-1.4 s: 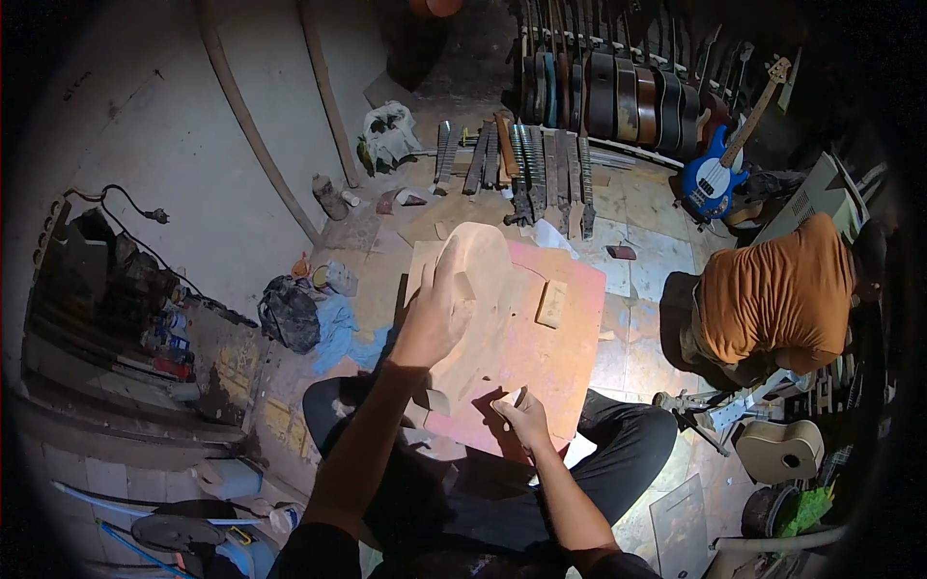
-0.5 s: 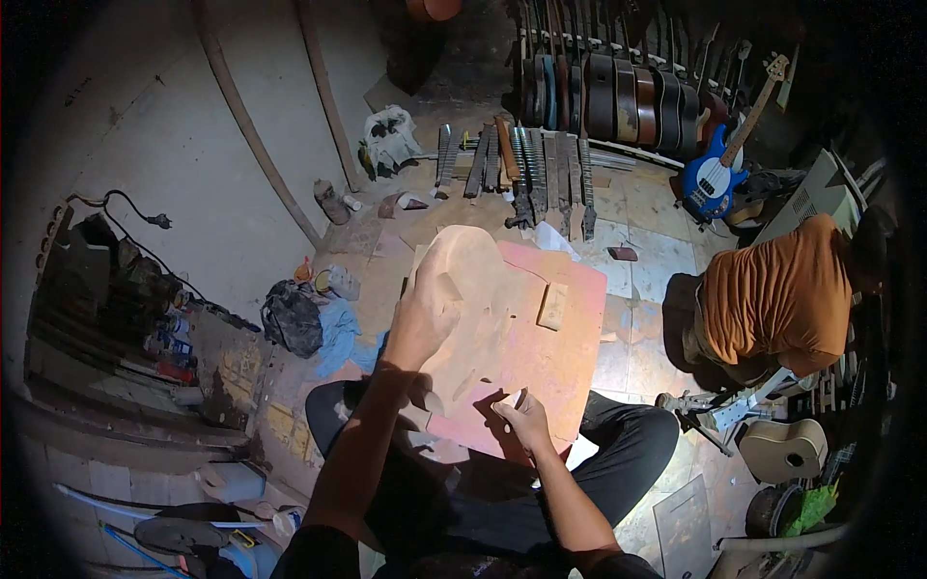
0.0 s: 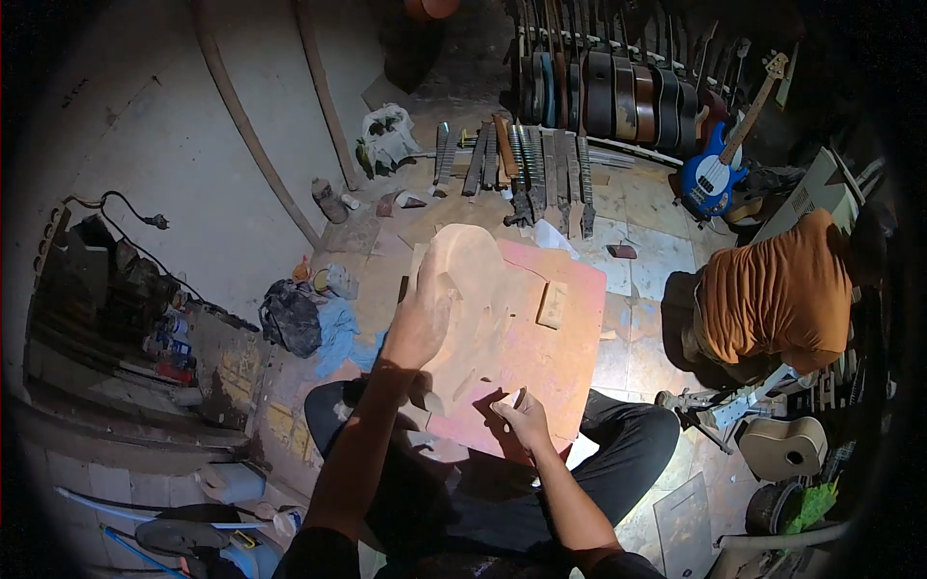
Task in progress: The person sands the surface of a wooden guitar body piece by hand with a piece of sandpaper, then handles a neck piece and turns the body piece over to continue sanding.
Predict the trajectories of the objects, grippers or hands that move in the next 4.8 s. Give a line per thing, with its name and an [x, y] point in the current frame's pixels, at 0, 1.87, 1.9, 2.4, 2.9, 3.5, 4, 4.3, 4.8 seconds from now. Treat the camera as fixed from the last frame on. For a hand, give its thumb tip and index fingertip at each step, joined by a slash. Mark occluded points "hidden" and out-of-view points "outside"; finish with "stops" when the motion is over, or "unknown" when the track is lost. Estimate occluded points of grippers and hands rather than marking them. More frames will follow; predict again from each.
wooden guitar body: [465, 316] [516, 321] [519, 323] [528, 348] [535, 349] stops
folded piece of sandpaper: [516, 398] [595, 377] [602, 376] [584, 354] [573, 362] [579, 363] stops
left hand: [447, 299]/[428, 244] [520, 326]/[509, 287] [528, 329]/[513, 292] [551, 345]/[547, 316] [561, 344]/[564, 315] stops
right hand: [495, 405]/[503, 404] [583, 369]/[583, 369] [589, 367]/[589, 367] [571, 347]/[578, 351] [560, 359]/[566, 364] [567, 354]/[569, 357] [564, 357]/[570, 356] [568, 353]/[573, 354] [568, 354]/[574, 350]

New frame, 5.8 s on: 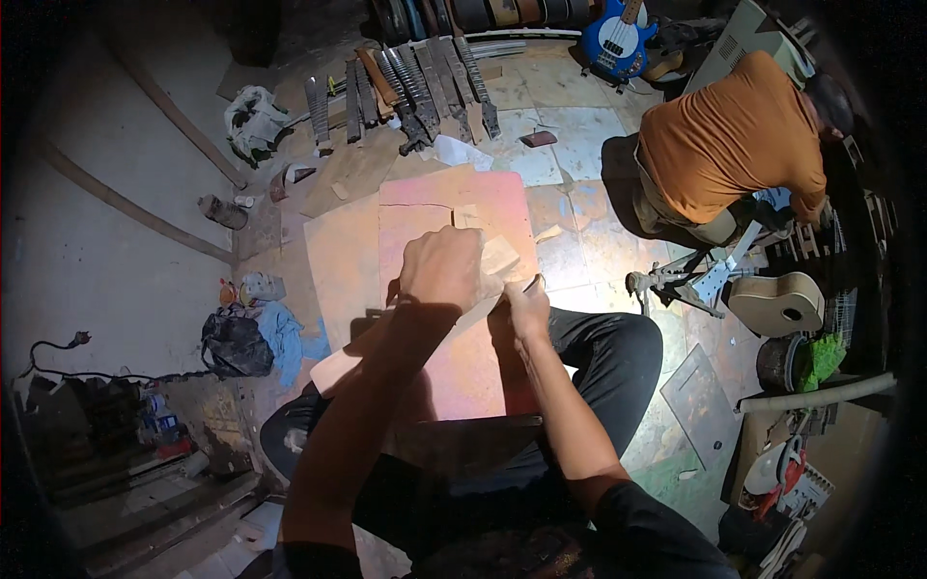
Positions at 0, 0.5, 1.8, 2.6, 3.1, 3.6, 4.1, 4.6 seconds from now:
folded piece of sandpaper: [526, 285] [533, 285] [522, 287] [519, 291] [519, 290] [528, 284] [509, 304] [507, 307]
right hand: [504, 286]/[505, 284] [510, 284]/[520, 276] [504, 286]/[515, 274] [501, 286]/[510, 277] [497, 288]/[508, 278] [505, 283]/[514, 273] [496, 312]/[501, 286] [499, 323]/[507, 284]

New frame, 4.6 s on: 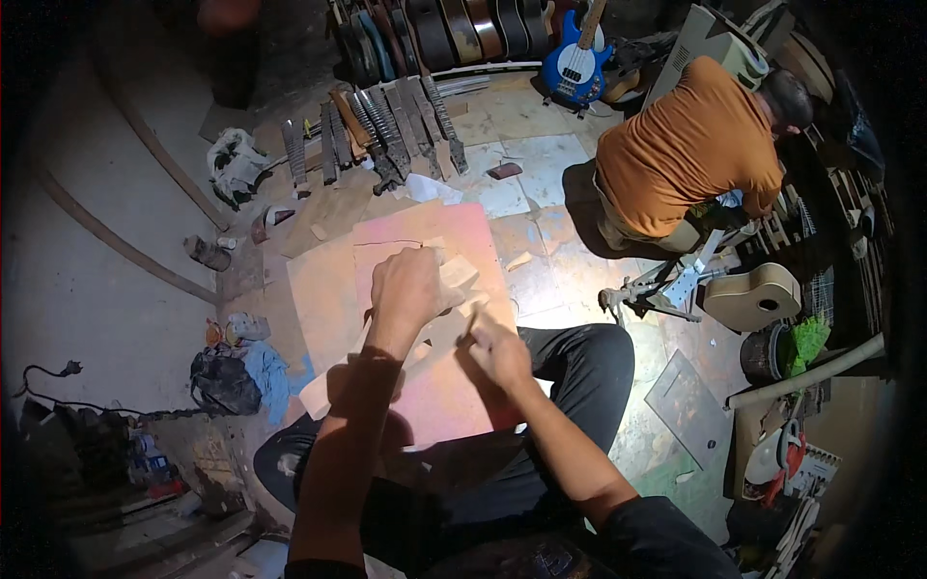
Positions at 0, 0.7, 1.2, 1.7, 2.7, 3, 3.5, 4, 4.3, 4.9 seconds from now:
wooden guitar body: [426, 330] [434, 333] [435, 331] [440, 332] [450, 335] [451, 334] [413, 333] [365, 321] [376, 332] [407, 345]
folded piece of sandpaper: [479, 327] [464, 344] [465, 336] [475, 330] [469, 322] [502, 315] [493, 315] [476, 324] [504, 311] [454, 338]
left hand: [449, 298]/[440, 271] [450, 294]/[439, 267] [441, 299]/[435, 266] [452, 305]/[439, 274] [459, 308]/[447, 277] [456, 318]/[443, 276] [396, 338]/[387, 283] [323, 392]/[295, 335] [372, 416]/[341, 365] [414, 441]/[384, 408]
right hand: [474, 343]/[478, 306] [459, 354]/[468, 311] [462, 351]/[467, 312] [465, 342]/[456, 313] [462, 329]/[456, 319] [497, 313]/[497, 322] [475, 311]/[475, 325] [460, 326]/[457, 331] [476, 317]/[486, 320] [430, 355]/[430, 334]

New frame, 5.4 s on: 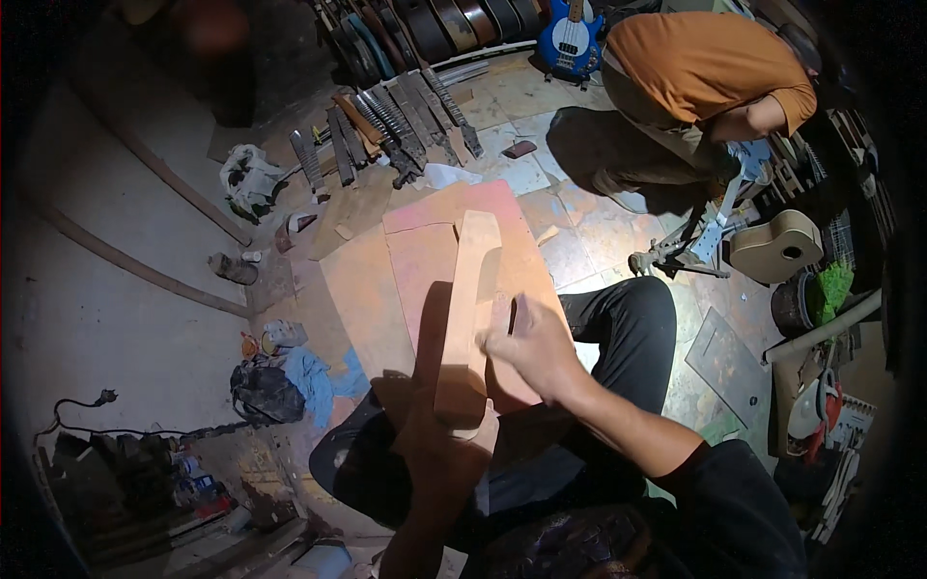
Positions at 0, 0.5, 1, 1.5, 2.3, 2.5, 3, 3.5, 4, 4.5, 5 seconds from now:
wooden guitar body: [468, 321] [466, 334] [468, 340] [475, 339] [468, 342] [466, 345] [467, 349] [476, 347] [461, 345] [468, 337] [468, 332]
folded piece of sandpaper: [503, 317] [499, 331] [502, 330] [513, 320] [503, 325] [505, 318] [497, 342] [497, 362] [490, 374] [492, 358] [499, 333]
left hand: [490, 409]/[454, 386] [484, 419]/[451, 404] [486, 426]/[455, 408] [490, 429]/[460, 414] [470, 436]/[449, 421] [468, 437]/[449, 423] [470, 444]/[445, 434] [473, 438]/[450, 434] [470, 413]/[441, 403] [477, 395]/[446, 392] [483, 418]/[450, 418]
right hand: [485, 338]/[502, 326] [478, 352]/[484, 338] [479, 354]/[493, 342] [486, 340]/[499, 333] [480, 348]/[489, 334] [484, 339]/[493, 324] [481, 357]/[494, 345] [476, 380]/[498, 367] [477, 383]/[491, 367] [469, 377]/[501, 367] [472, 352]/[499, 346]

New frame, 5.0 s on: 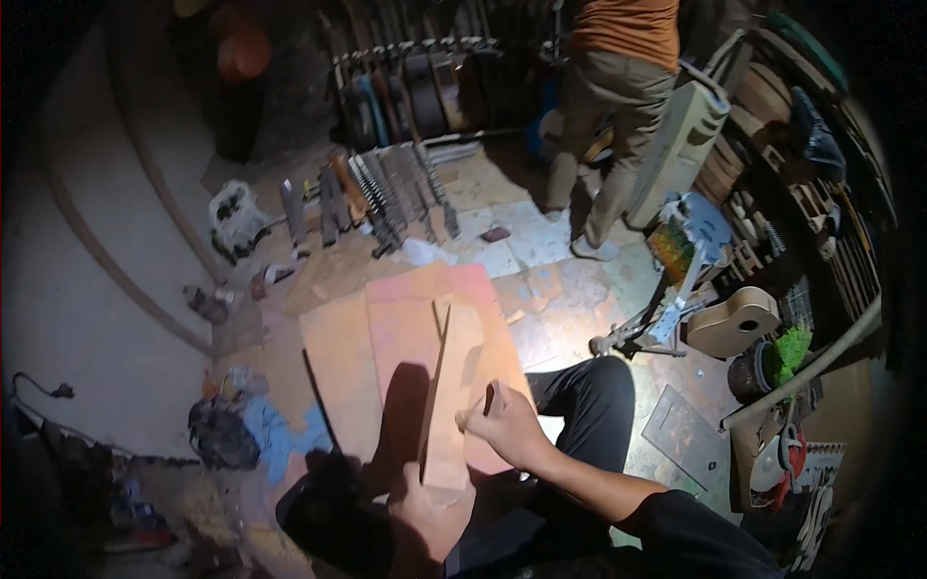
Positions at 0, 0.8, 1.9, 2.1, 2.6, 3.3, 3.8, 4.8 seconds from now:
wooden guitar body: [452, 398] [446, 406] [444, 401] [429, 402] [410, 383] [403, 386] [390, 374] [405, 360]
folded piece of sandpaper: [481, 401] [476, 407] [466, 420] [502, 391] [456, 444] [465, 405] [441, 402] [461, 339]
left hand: [462, 476]/[431, 475] [461, 477]/[440, 464] [437, 490]/[422, 482] [431, 488]/[408, 476] [404, 464]/[382, 445] [413, 452]/[382, 435] [376, 410]/[347, 393] [395, 365]/[349, 322]
right hand: [457, 415]/[479, 412] [456, 425]/[466, 413] [456, 426]/[473, 417] [478, 410]/[493, 400] [451, 445]/[418, 401] [452, 431]/[423, 379] [435, 428]/[414, 381] [468, 349]/[456, 325]

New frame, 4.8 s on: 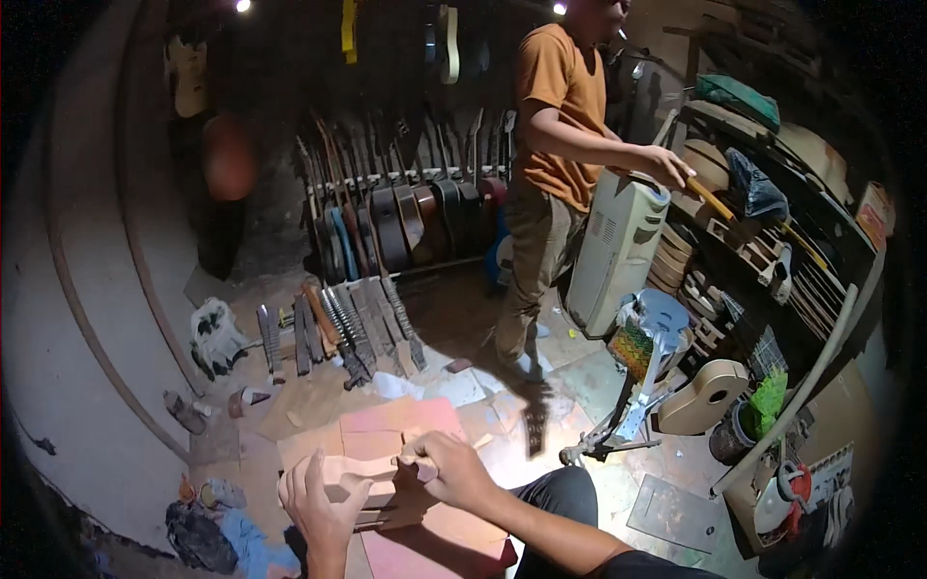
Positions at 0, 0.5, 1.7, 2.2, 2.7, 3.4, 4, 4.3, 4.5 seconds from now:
wooden guitar body: [369, 483] [374, 485] [391, 484] [395, 495] stops
folded piece of sandpaper: [417, 466] [429, 472] [482, 466] [467, 499] [465, 483] [452, 472] [450, 481] stops
left hand: [362, 487]/[321, 451] [355, 484]/[334, 459] [334, 493]/[330, 492] [347, 495]/[333, 497] [338, 492]/[321, 497] [402, 489]/[347, 470] stops
right hand: [424, 473]/[411, 455] [430, 480]/[421, 460] [460, 481]/[478, 466] [451, 496]/[458, 499] [455, 482]/[458, 486] [443, 476]/[454, 481] [446, 490]/[454, 488] stops

